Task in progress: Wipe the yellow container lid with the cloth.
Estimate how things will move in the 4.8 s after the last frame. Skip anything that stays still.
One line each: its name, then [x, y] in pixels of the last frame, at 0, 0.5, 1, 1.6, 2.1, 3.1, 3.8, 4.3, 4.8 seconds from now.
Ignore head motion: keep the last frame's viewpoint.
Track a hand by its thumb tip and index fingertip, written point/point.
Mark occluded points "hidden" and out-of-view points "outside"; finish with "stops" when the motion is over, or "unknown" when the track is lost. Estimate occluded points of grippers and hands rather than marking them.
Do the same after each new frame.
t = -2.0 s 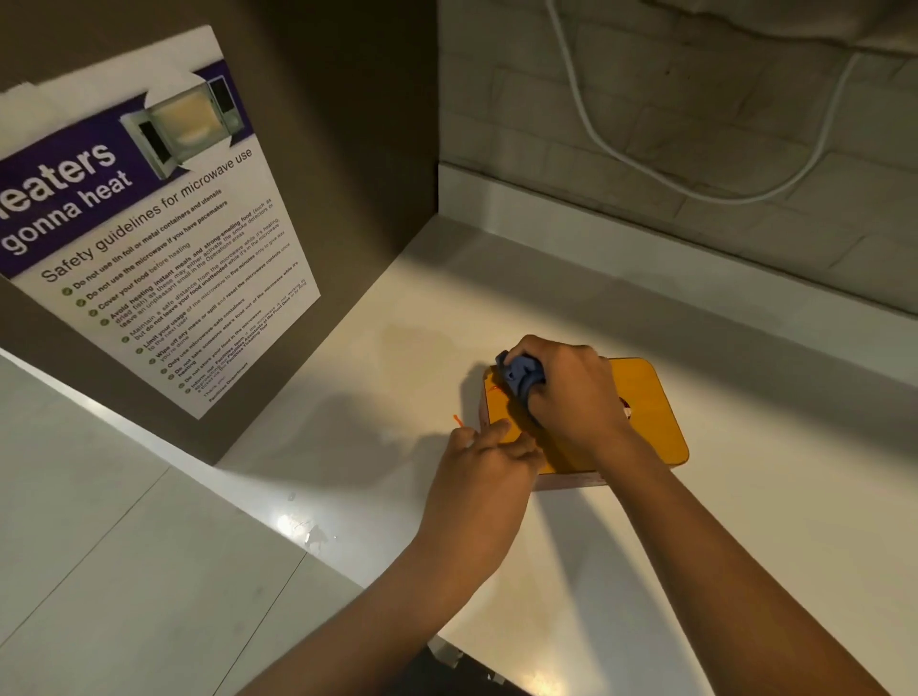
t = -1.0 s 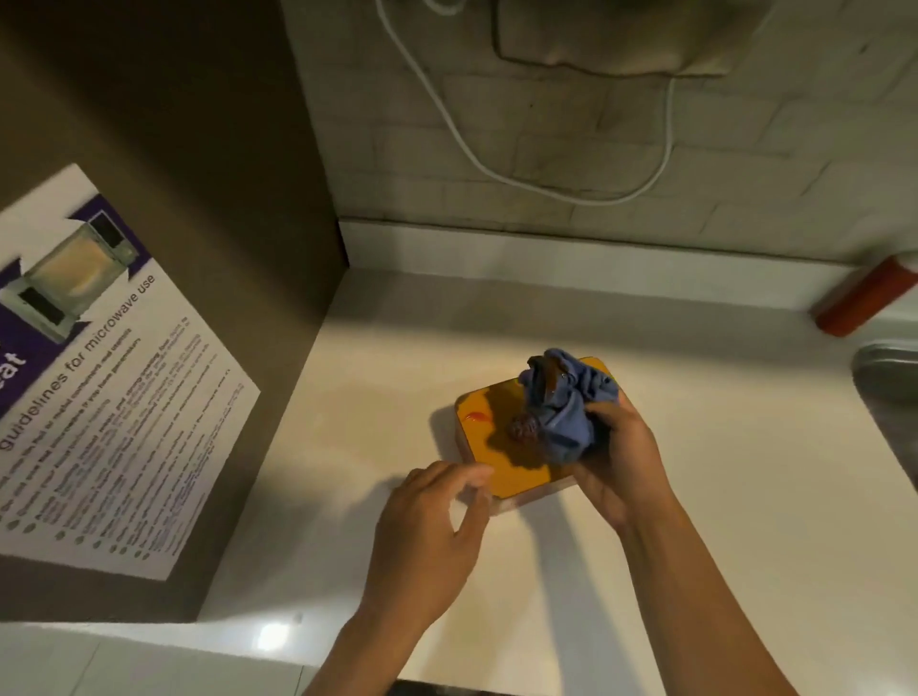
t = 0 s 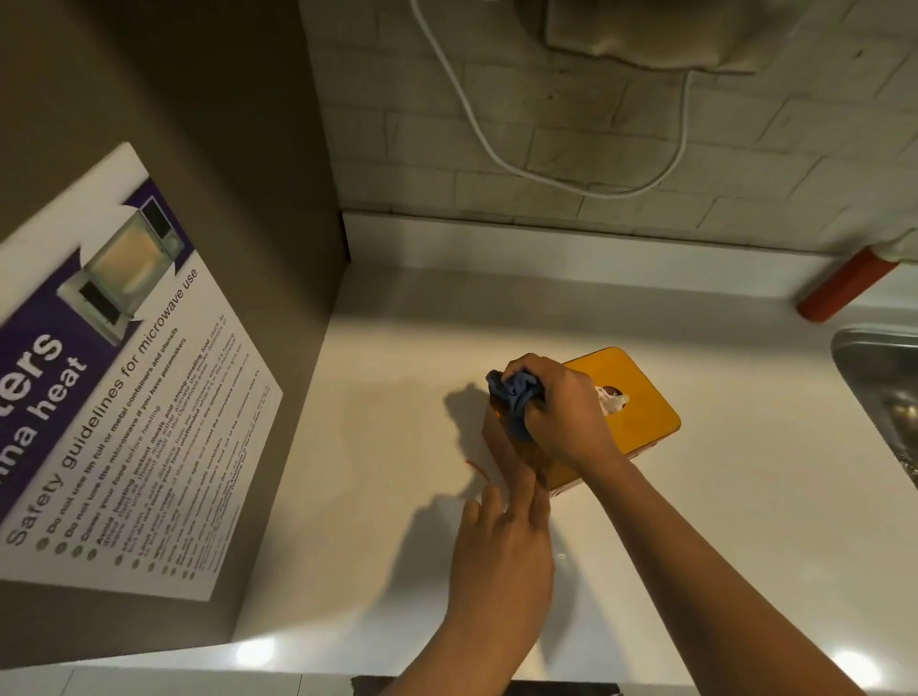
blue cloth: [516, 395] [487, 425] [496, 416] [514, 417] [505, 410] [484, 423] [551, 437] [619, 459] [630, 424]
left hand: [535, 591]/[530, 509] [540, 545]/[545, 467] [477, 470]/[473, 444] [443, 432]/[461, 412] [445, 405]/[456, 390] [465, 391]/[459, 388] [518, 423]/[533, 433] [585, 440]/[588, 447] [534, 498]/[524, 464]
right hand: [529, 402]/[507, 383] [510, 425]/[477, 407] [504, 413]/[491, 381] [557, 415]/[541, 369] [566, 422]/[544, 395] [501, 446]/[491, 403] [543, 482]/[561, 432] [609, 474]/[621, 433] [628, 443]/[632, 407]

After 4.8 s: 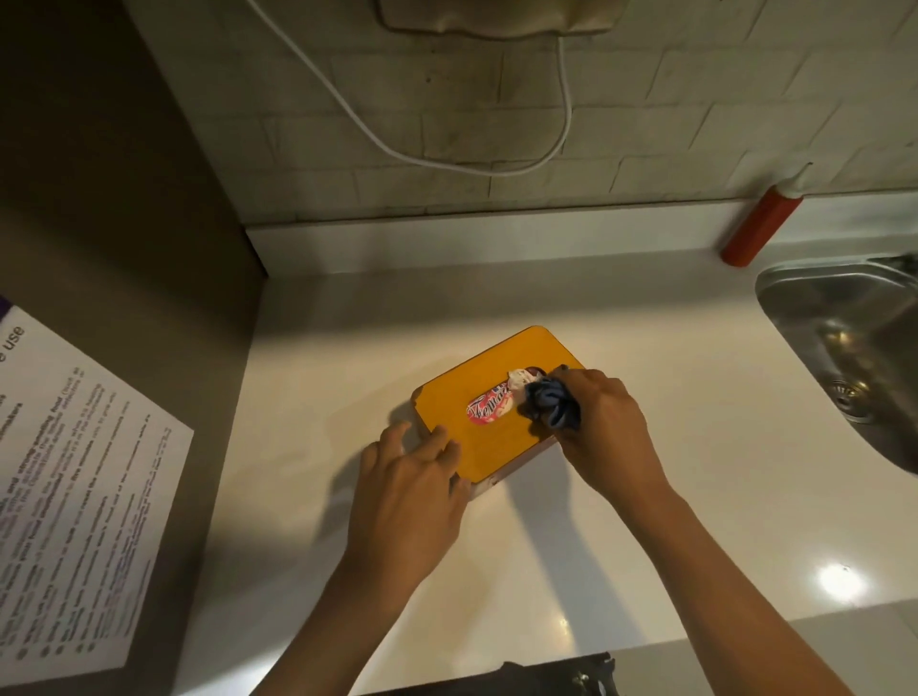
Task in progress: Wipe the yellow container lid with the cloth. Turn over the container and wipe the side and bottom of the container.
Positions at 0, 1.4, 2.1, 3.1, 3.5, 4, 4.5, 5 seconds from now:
pink tissue box with yellow lid: [502, 405] [505, 414] [505, 409] [531, 401] [511, 422] [506, 431] [507, 419] [498, 419]
blue cloth: [552, 402] [449, 363] [558, 313] [687, 454] [663, 437] [652, 433] [587, 445] [563, 450]
left hand: [461, 494]/[450, 461] [428, 513]/[449, 471] [488, 456]/[479, 420] [530, 401]/[519, 390] [521, 401]/[516, 398] [520, 367]/[508, 410] [511, 355]/[521, 395] [494, 356]/[510, 398]
right hand: [552, 421]/[552, 385] [459, 367]/[451, 345] [558, 318]/[564, 298] [691, 449]/[701, 428] [665, 435]/[678, 412] [643, 434]/[666, 410] [568, 465]/[585, 423] [542, 483]/[564, 413]

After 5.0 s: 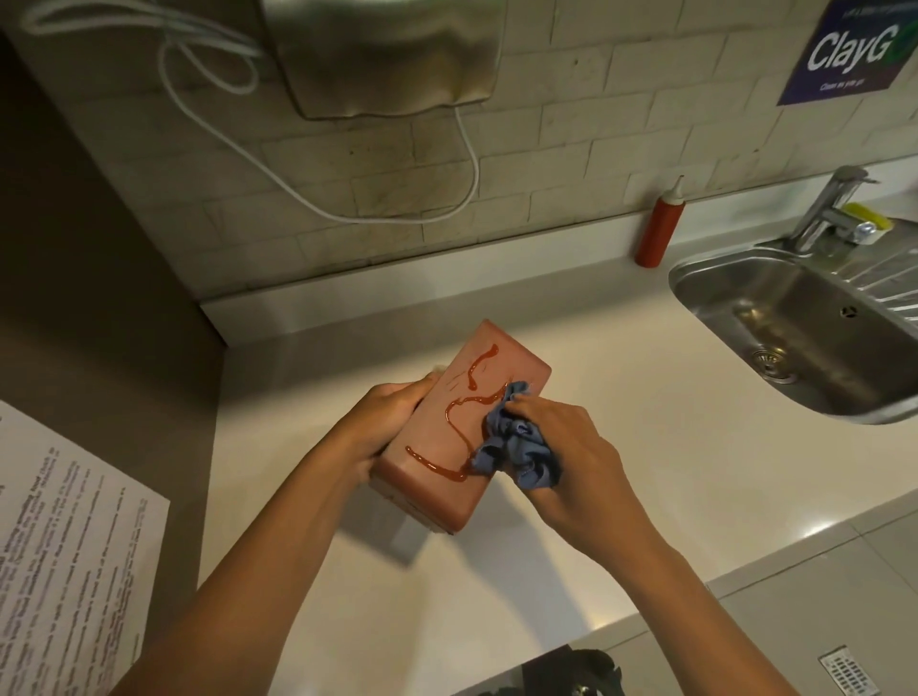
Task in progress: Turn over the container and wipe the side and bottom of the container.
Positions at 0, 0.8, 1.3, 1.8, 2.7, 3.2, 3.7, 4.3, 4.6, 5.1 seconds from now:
pink tissue box with yellow lid: [458, 428] [488, 433] [497, 442] stops
blue cloth: [515, 441] [542, 435] [563, 437] [564, 422] [587, 384] [567, 409] [578, 406] [548, 375] [547, 407] [570, 346]
left hand: [442, 371]/[463, 405] [471, 384]/[484, 416] [485, 388]/[489, 422] [488, 383]/[487, 422] [497, 381]/[475, 422] [488, 383]/[479, 421] [488, 381]/[479, 422] [485, 381]/[463, 427] [478, 382]/[467, 429] [485, 381]/[469, 423]
right hand: [503, 475]/[509, 408] [534, 463]/[538, 410] [556, 466]/[566, 417] [557, 437]/[565, 398] [572, 401]/[588, 364] [557, 425]/[562, 394] [562, 423]/[573, 389] [543, 392]/[544, 354] [542, 424]/[539, 388] [562, 343]/[570, 329]

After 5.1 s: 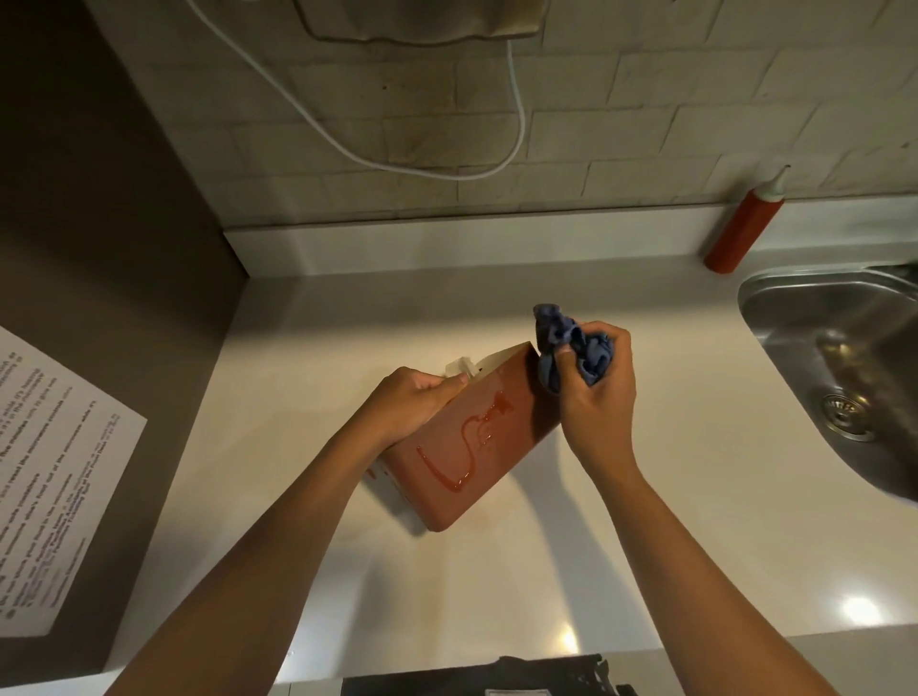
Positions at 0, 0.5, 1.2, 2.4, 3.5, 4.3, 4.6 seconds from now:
blue cloth: [571, 352] [539, 360] [581, 380] [501, 438] [525, 431] [512, 371] [483, 422]
right hand: [561, 346]/[576, 332] [533, 370]/[546, 342] [565, 388]/[592, 353] [501, 466]/[500, 415] [531, 458]/[526, 409] [521, 398]/[511, 351] [497, 453]/[479, 407]

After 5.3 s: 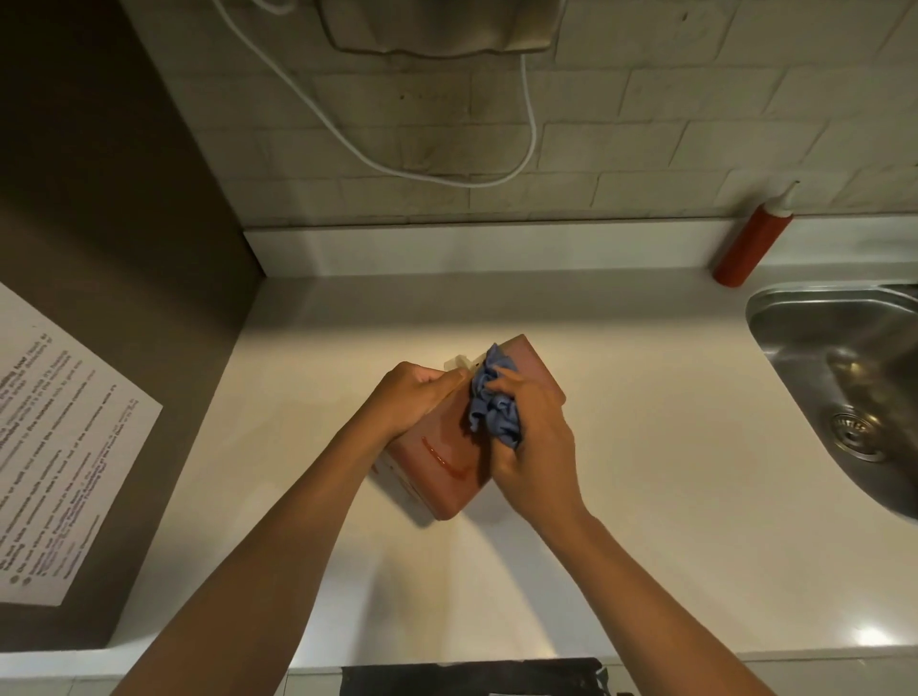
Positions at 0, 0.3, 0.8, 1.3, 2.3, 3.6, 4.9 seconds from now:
pink tissue box with yellow lid: [468, 428] [470, 425] [470, 418] [468, 425] [467, 426] [463, 426] [465, 402]
blue cloth: [495, 399] [466, 435] [443, 498] [569, 422] [544, 419] [535, 357] [542, 410]
left hand: [465, 366]/[436, 409] [468, 365]/[452, 409] [463, 365]/[434, 403] [463, 365]/[446, 410] [475, 365]/[458, 410] [458, 364]/[442, 407] [452, 363]/[459, 385]
right hand: [503, 429]/[492, 382] [479, 468]/[460, 421] [458, 524]/[425, 497] [559, 446]/[564, 402] [528, 445]/[536, 398] [533, 375]/[532, 336] [529, 433]/[542, 384]

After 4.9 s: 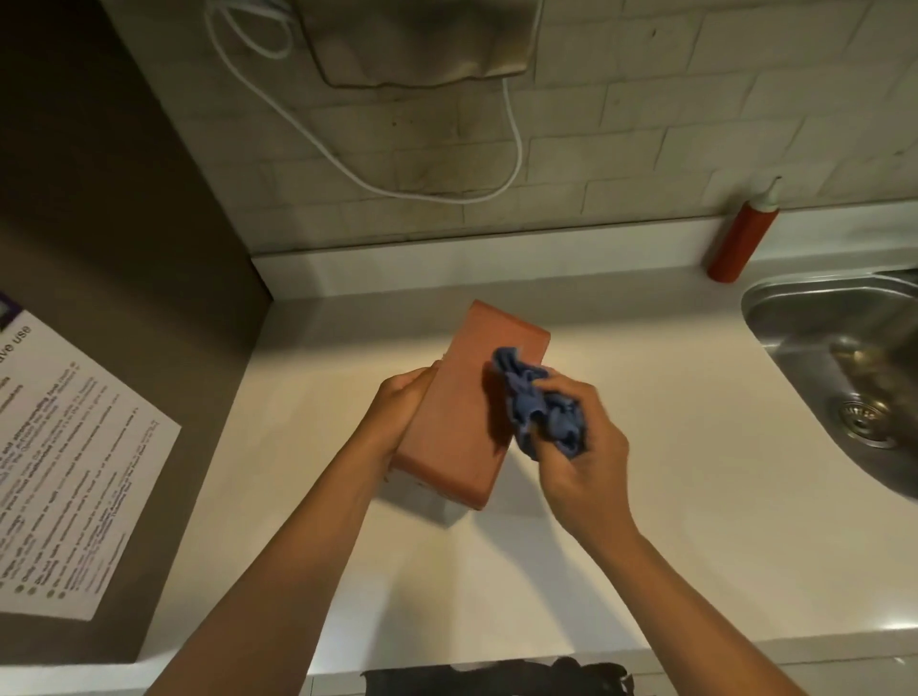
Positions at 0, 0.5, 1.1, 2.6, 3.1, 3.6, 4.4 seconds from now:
pink tissue box with yellow lid: [468, 406] [467, 377] [473, 379] [462, 396] [478, 392] stops
blue cloth: [539, 408] [505, 479] [603, 433] [578, 359] [585, 368] [580, 369] [529, 406]
left hand: [454, 369]/[461, 391] [430, 351]/[445, 366] [432, 320]/[454, 364] [417, 341]/[436, 370] [394, 350]/[437, 393] [398, 361]/[447, 391] [398, 360]/[443, 386]
right hand: [529, 430]/[537, 382] [506, 488]/[507, 451] [603, 430]/[610, 408] [577, 358]/[582, 337] [588, 364]/[585, 341] [588, 376]/[583, 345] [549, 417]/[529, 391]

